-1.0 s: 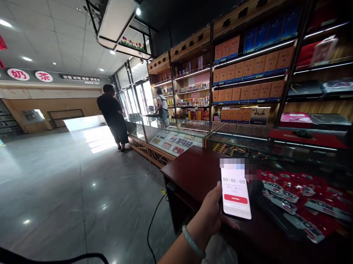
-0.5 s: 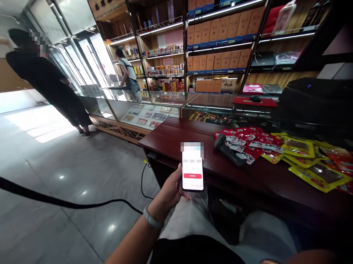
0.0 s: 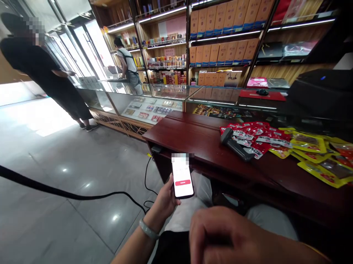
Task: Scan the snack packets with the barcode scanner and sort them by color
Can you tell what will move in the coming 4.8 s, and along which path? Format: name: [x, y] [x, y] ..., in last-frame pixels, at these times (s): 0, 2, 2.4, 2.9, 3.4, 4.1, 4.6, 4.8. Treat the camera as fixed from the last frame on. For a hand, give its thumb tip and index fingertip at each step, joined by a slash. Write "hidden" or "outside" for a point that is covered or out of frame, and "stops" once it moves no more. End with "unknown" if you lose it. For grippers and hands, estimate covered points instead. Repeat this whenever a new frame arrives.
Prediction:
smartphone: [182, 177] [169, 152] stops
handheld barcode scanner: [235, 145] [235, 145] [229, 140] [262, 143] [245, 128] [236, 128] [255, 135] [260, 138]
red snack packet: hidden hidden hidden [227, 129] [218, 122] [197, 120] [193, 119] [193, 119]
left hand: [175, 174]/[184, 176] [172, 160]/[172, 161] [213, 127]/[212, 128] [226, 134]/[219, 132] [214, 130]/[210, 118] [194, 125]/[191, 119] [223, 124]/[216, 125] [235, 129]/[228, 127]

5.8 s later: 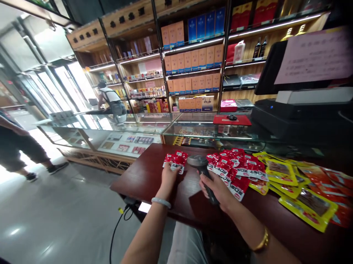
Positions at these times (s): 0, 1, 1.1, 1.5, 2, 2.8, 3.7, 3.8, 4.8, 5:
handheld barcode scanner: [205, 174] [235, 177] [235, 177] [206, 173] [190, 178] [236, 180] [196, 178] [188, 177] [223, 189] [243, 198]
red snack packet: [179, 161] [164, 161] stops
red snack packet: hidden [219, 158] [216, 159] [183, 160] [157, 167] [175, 165] stops
red snack packet: hidden hidden hidden hidden hidden [214, 163] [171, 166] [165, 168] [170, 165] [170, 165]
left hand: [178, 167]/[172, 165] [209, 167]/[202, 161] [207, 166]/[201, 161] [184, 166]/[178, 165] [164, 172]/[157, 171] [214, 171]/[207, 165] [175, 170]/[167, 168] [165, 169]/[156, 168] unknown
right hand: [200, 174]/[200, 175] [230, 177]/[228, 179] [230, 176]/[229, 179] [202, 174]/[202, 175] [187, 180]/[188, 182] [232, 180]/[230, 183] [192, 179]/[193, 182] [185, 178]/[185, 180] [219, 190]/[220, 194] [238, 197]/[236, 199]

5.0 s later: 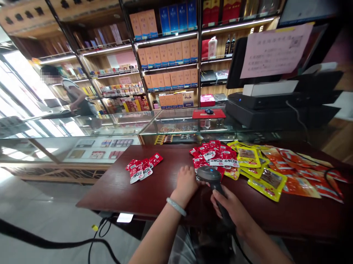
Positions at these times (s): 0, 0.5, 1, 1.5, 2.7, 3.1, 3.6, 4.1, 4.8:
handheld barcode scanner: [217, 189] [218, 184] [166, 173] [161, 171] [201, 169] [174, 168] [161, 169] [205, 163] [222, 165]
red snack packet: [200, 177] [190, 171] [144, 171] hidden [138, 173] hidden hidden hidden hidden
red snack packet: hidden hidden hidden hidden [183, 161] [157, 162] [151, 162] [144, 162] [144, 162]
red snack packet: hidden hidden hidden hidden hidden [190, 154] [190, 154] [193, 152] [197, 151]
left hand: [201, 180]/[194, 174] [187, 177]/[182, 171] [152, 175]/[145, 172] [144, 163]/[134, 164] [184, 168]/[179, 165] [162, 166]/[155, 164] [144, 160]/[136, 160] [191, 153]/[192, 148] [195, 147]/[192, 149]
right hand: [212, 189]/[212, 191] [214, 186]/[214, 188] [160, 174]/[164, 176] [155, 171]/[160, 175] [197, 170]/[198, 171] [169, 168]/[172, 171] [155, 170]/[161, 174] [201, 161]/[202, 165] [218, 163]/[217, 167]

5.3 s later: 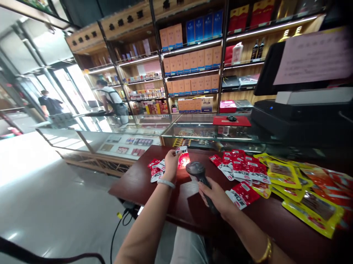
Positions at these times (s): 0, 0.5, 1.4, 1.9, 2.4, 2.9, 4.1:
handheld barcode scanner: [202, 182] [179, 174] [242, 178] [218, 173] [202, 179] [232, 200] [236, 203]
red snack packet: [183, 157] [163, 158] [164, 155] [164, 155] hidden hidden hidden
red snack packet: [216, 160] [216, 160] [219, 158] [200, 155] [180, 155] [163, 155] hidden
red snack packet: [242, 195] [242, 195] [242, 195] [242, 195] [242, 195] [242, 195] [210, 179]
left hand: [181, 150]/[179, 154] [164, 155]/[160, 152] [212, 156]/[211, 156] [194, 152]/[195, 156] unknown
right hand: [198, 181]/[200, 185] [173, 174]/[178, 178] [238, 176]/[238, 182] [214, 173]/[213, 175] [198, 179]/[199, 182] [228, 200]/[229, 205] [231, 204]/[231, 209]

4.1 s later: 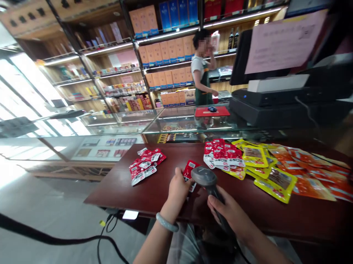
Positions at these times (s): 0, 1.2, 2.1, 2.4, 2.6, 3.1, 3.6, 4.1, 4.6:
handheld barcode scanner: [213, 192] [195, 175] [238, 172] [206, 172] [188, 179] [173, 184] [211, 177] [266, 180] [250, 177]
red snack packet: [190, 173] [140, 179] stops
red snack packet: hidden hidden [209, 157] [188, 164] [167, 168] [154, 182] stops
left hand: [190, 179]/[184, 173] [166, 161]/[157, 157] [209, 161]/[203, 157] [188, 167]/[183, 165] [168, 171]/[161, 168] [148, 177]/[137, 174] [191, 166]/[191, 158] [236, 158]/[225, 153] [212, 162]/[210, 161]
right hand: [209, 194]/[209, 197] [190, 177]/[193, 180] [234, 171]/[234, 176] [202, 171]/[202, 173] [182, 179]/[185, 182] [167, 185]/[172, 188] [208, 178]/[208, 182] [263, 179]/[256, 178] [246, 177]/[245, 182]

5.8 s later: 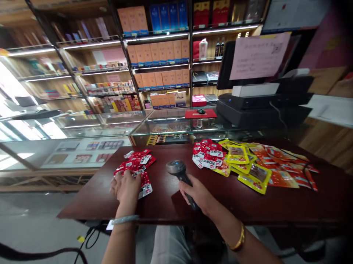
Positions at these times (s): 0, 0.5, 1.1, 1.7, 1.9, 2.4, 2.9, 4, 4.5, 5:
handheld barcode scanner: [183, 178] [227, 177] [223, 174] [162, 172] [154, 175] [182, 168] [233, 168] [167, 174] [154, 181] [170, 175]
red snack packet: hidden hidden [197, 158] [139, 166] [137, 170] [131, 180] [131, 180] hidden hidden hidden
red snack packet: hidden hidden hidden hidden hidden hidden [205, 150] [146, 166] [133, 169] hidden
left hand: [138, 171]/[132, 173] [204, 162]/[200, 160] [194, 166]/[190, 163] [142, 169]/[134, 167] [135, 169]/[128, 170] [164, 160]/[161, 153] [206, 155]/[199, 152] [148, 171]/[140, 166] [136, 169]/[128, 169] [146, 164]/[136, 159]
right hand: [178, 181]/[182, 185] [224, 176]/[221, 177] [220, 174]/[220, 179] [156, 173]/[161, 176] [147, 174]/[153, 178] [177, 169]/[180, 172] [229, 166]/[227, 170] [160, 175]/[164, 178] [147, 181]/[153, 184] [163, 176]/[168, 180]

